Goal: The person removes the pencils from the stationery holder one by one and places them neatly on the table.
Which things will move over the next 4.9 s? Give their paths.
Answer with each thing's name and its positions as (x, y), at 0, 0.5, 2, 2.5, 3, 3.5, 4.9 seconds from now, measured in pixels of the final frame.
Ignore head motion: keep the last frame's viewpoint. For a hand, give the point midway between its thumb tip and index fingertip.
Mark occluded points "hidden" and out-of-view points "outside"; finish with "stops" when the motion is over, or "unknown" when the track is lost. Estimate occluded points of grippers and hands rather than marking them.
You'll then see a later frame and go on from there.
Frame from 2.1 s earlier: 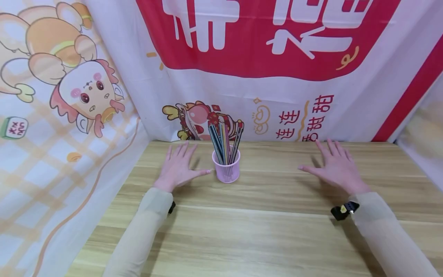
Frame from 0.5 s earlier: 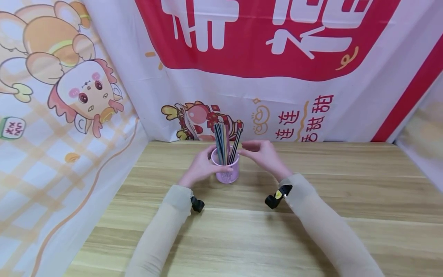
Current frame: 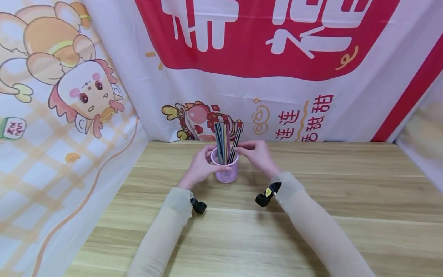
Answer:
black and yellow striped pencil: (234, 148) (235, 148) (261, 144) (256, 166) (254, 173) (254, 174) (253, 176)
right hand: (232, 148) (233, 145) (259, 136) (253, 157) (251, 165) (250, 165) (248, 151)

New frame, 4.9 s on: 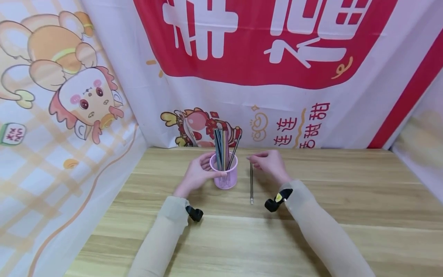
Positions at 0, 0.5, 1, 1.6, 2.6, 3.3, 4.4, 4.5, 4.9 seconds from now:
black pencil: (233, 155) (233, 155) (233, 156) (236, 155) (244, 143) (262, 144) (262, 180) stops
right hand: (246, 157) (230, 152) (230, 154) (232, 153) (244, 134) (260, 134) (258, 169) stops

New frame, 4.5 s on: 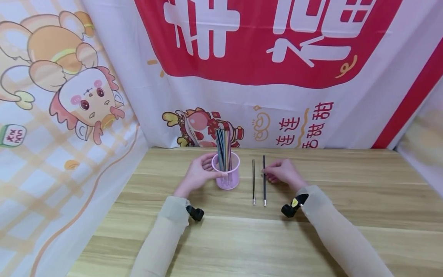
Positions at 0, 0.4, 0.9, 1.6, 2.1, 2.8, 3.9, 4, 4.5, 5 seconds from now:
right hand: (260, 171) (258, 173) (258, 173) (258, 173) (259, 167) (256, 151) (231, 149) (230, 150) (226, 150) (227, 148)

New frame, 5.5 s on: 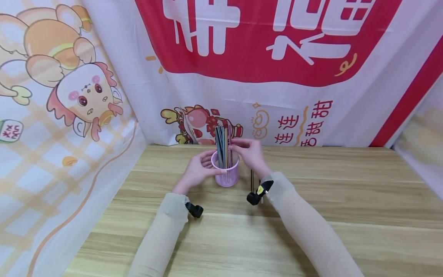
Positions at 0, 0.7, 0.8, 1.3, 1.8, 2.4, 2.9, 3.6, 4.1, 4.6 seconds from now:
dark pink pencil: (230, 148) (235, 142) (236, 140) (250, 128) (266, 128) (272, 147) (271, 170) (270, 179) stops
right hand: (227, 143) (233, 134) (234, 132) (250, 120) (266, 121) (271, 137) (268, 157) (266, 168) stops

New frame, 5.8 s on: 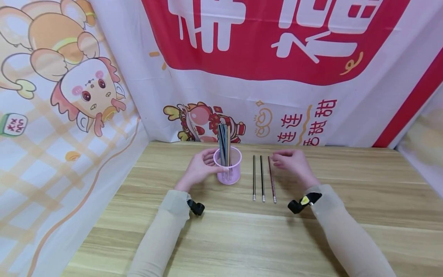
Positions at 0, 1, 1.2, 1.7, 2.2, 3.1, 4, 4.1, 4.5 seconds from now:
dark pink pencil: (229, 148) (229, 148) (229, 148) (229, 148) (229, 147) (236, 144) (246, 129) (249, 126) (264, 123)
right hand: (269, 154) (240, 135) (234, 137) (227, 145) (226, 146) (232, 141) (243, 123) (246, 120) (261, 117)

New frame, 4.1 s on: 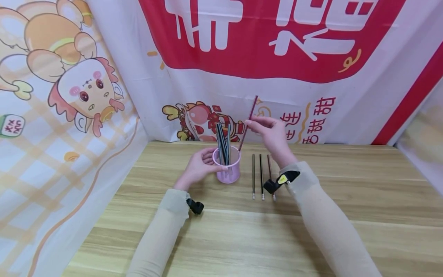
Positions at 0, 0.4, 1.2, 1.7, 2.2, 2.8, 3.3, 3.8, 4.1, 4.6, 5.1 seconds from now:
dark pink pencil: (248, 125) (262, 122) (281, 142) (285, 157) (282, 169) (281, 176) stops
right hand: (245, 119) (260, 116) (278, 133) (281, 147) (278, 160) (276, 167) (275, 168) (275, 168) (276, 164) (273, 149) (255, 144)

